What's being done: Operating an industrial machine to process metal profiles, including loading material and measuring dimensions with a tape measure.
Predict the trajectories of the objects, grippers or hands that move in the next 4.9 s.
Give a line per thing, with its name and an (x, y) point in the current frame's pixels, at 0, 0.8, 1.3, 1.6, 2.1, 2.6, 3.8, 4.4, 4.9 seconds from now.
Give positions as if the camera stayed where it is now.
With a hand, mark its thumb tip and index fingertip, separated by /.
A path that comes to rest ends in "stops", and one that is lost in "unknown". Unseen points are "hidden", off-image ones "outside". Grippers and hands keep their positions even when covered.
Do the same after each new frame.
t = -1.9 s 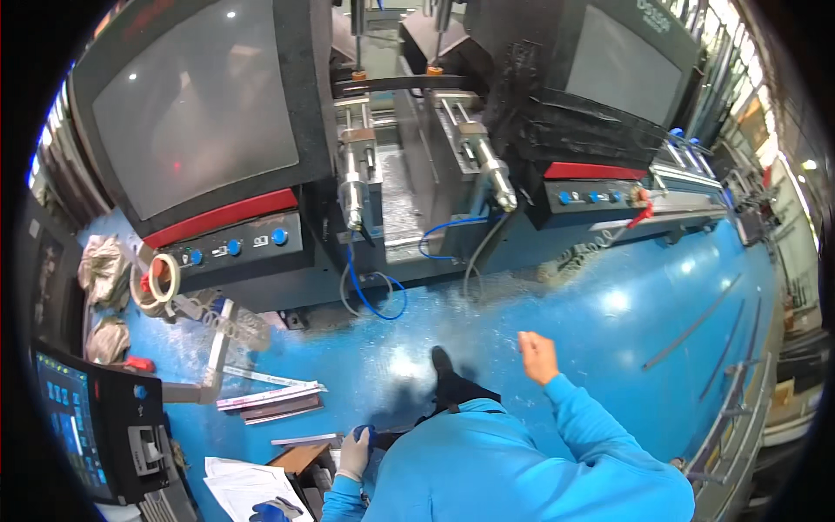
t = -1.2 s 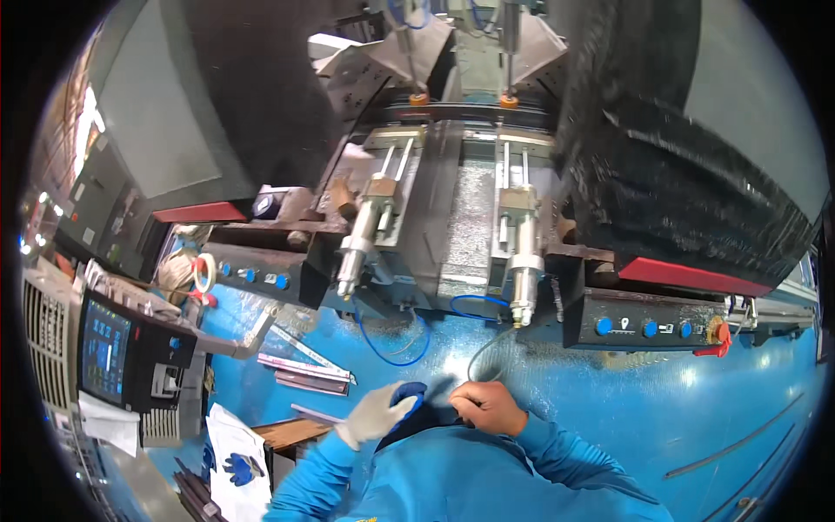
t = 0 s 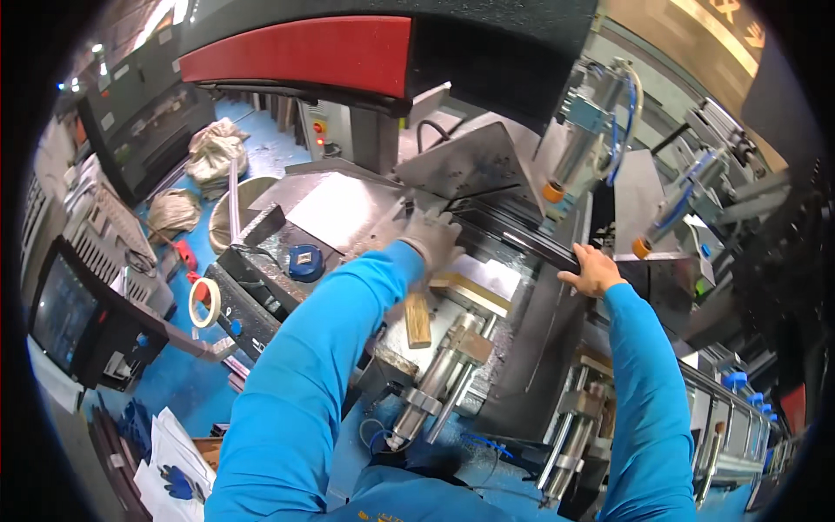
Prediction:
dark mitre-cut metal profile: (545, 247) (539, 247) (550, 235) (570, 238) (537, 435) outside outside outside outside
orange tape measure: (678, 441) (678, 441) (678, 441) (678, 441) (678, 441) (676, 441) outside outside outside
left hand: (457, 248)/(449, 229) (483, 263)/(468, 255) (482, 267)/(466, 256) (519, 306)/(513, 277) (488, 408)/(543, 377) outside outside outside outside
right hand: (564, 274)/(578, 254) (558, 274)/(575, 264) (569, 264)/(581, 241) (583, 262)/(593, 259) (649, 399)/(643, 391) (670, 431)/(672, 409) outside outside outside

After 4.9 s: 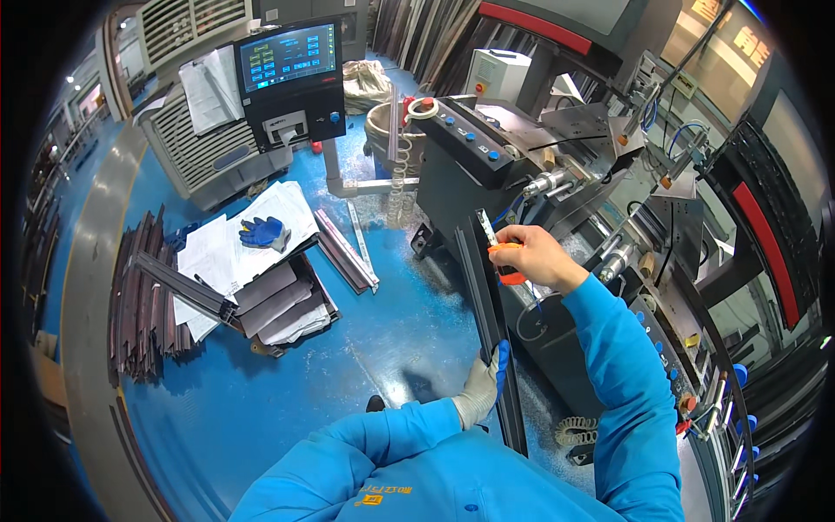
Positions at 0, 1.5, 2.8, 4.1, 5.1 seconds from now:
dark mitre-cut metal profile: (492, 329) (419, 358) stops
orange tape measure: (509, 264) (559, 444) stops
left hand: (496, 344)/(493, 352) (376, 281)/(417, 290) (378, 281)/(417, 290) (368, 279)/(417, 286) (367, 281)/(417, 288)
right hand: (495, 255)/(496, 253) (548, 453)/(547, 440) (548, 454)/(545, 438) (546, 457)/(540, 444) (545, 459)/(539, 446)

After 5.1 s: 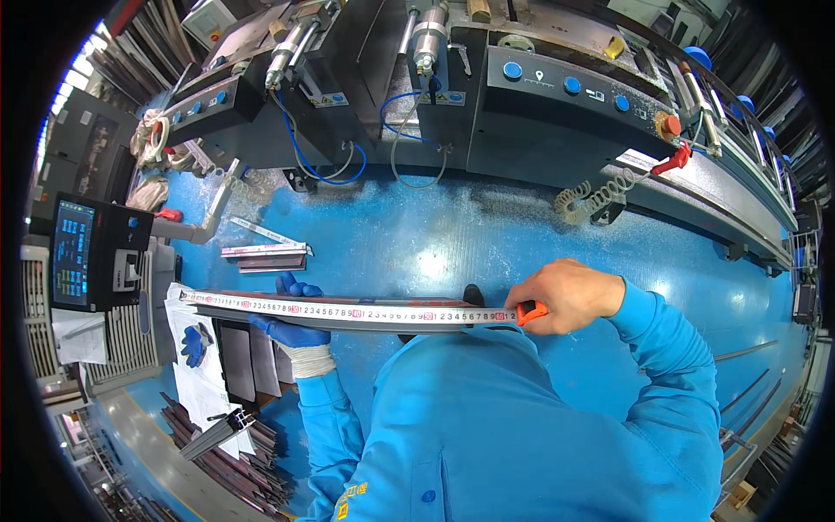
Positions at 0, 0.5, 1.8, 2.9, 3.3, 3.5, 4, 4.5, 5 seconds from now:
dark mitre-cut metal profile: (339, 324) (344, 312) (302, 328) (216, 451) (216, 449) (216, 449) (217, 449) (217, 446) (210, 454)
left hand: (244, 319)/(277, 275) (255, 315)/(280, 277) (279, 345)/(304, 298) (229, 436)/(232, 431) (227, 429)/(231, 425) (228, 429)/(231, 424) (230, 430)/(231, 426) (233, 423)/(232, 424) (226, 440)/(223, 443)
right hand: (535, 324)/(519, 310) (525, 313)/(500, 287) outside (219, 429)/(202, 418) (220, 431)/(207, 414) (218, 430)/(208, 413) (216, 431)/(207, 416) (216, 429)/(208, 416) (206, 413)/(202, 397)

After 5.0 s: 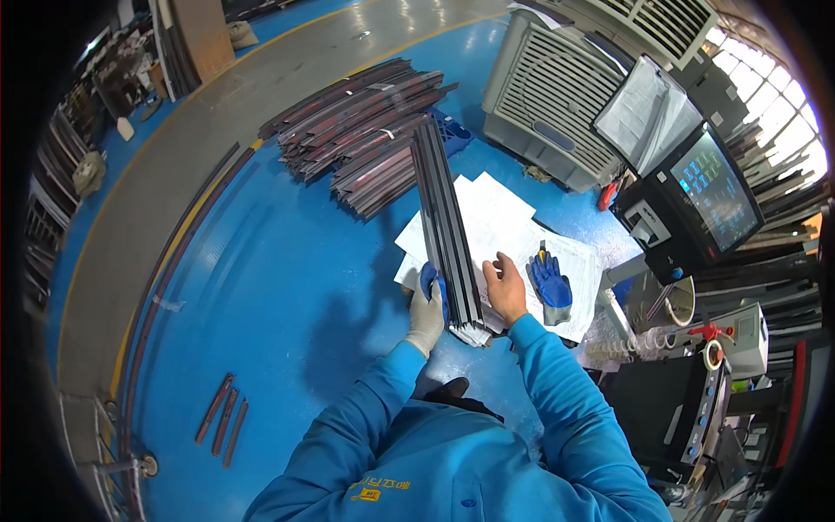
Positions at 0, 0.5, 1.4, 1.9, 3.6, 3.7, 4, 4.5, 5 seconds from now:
short metal spacer block: hidden hidden (708, 485) (708, 485) (692, 495) (692, 496) (696, 495) (697, 501) (695, 504)
left hand: (447, 283)/(439, 260) (642, 478)/(681, 448) outside unknown
right hand: (486, 264)/(498, 257) (472, 368)/(445, 369) (660, 477)/(654, 467) outside outside outside outside stops

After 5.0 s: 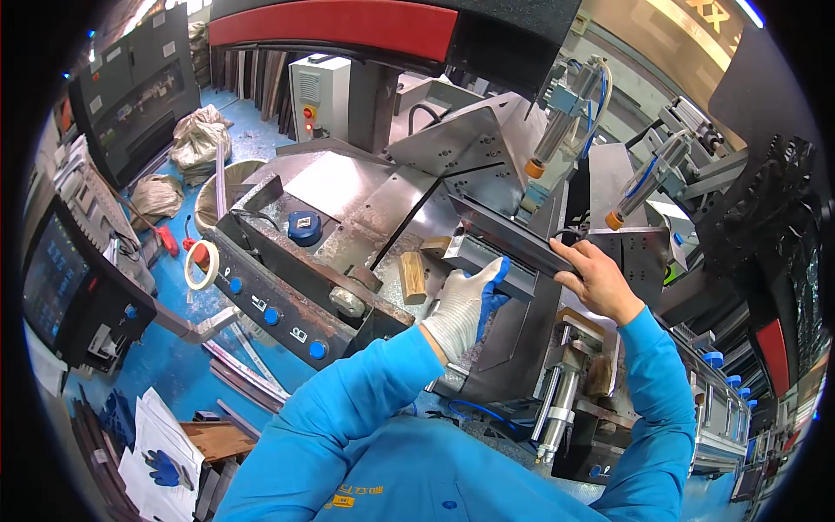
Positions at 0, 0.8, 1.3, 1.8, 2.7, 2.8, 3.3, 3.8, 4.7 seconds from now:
long dark metal profile: (557, 261) (562, 262) (562, 261) (568, 264) (581, 270) (581, 271) (576, 273) (583, 264) (596, 261)
short metal spacer block: (493, 265) (501, 268) (500, 266) (503, 264) (508, 266) (507, 267) (504, 272) (477, 229) (454, 194)
left hand: (495, 264)/(496, 270) (507, 262)/(505, 272) (508, 260)/(508, 271) (510, 258)/(510, 270) (514, 260)/(512, 271) (516, 262)/(515, 270) (510, 268)/(511, 273) (469, 232)/(461, 217) (461, 213)/(450, 198)

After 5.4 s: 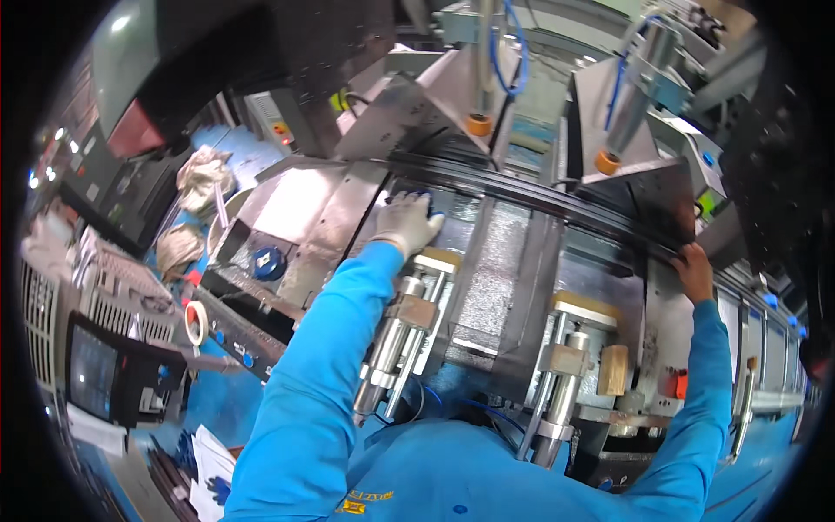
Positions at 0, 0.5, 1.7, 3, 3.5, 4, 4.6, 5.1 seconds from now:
long dark metal profile: (568, 206) (567, 204) (583, 216) (577, 216) (561, 206) (557, 192) (522, 184) (527, 188)
left hand: (438, 217)/(422, 203) (441, 218)/(416, 198) (430, 218)/(408, 198) (438, 228)/(416, 211) (438, 219)/(430, 206) (451, 221)/(433, 211) stops
right hand: (676, 261)/(683, 257) (673, 258)/(679, 257) (668, 257)/(674, 254) (602, 227)/(600, 220) (495, 214)/(499, 191) (506, 203)/(506, 176) (511, 196)/(507, 168) (524, 197)/(521, 171)

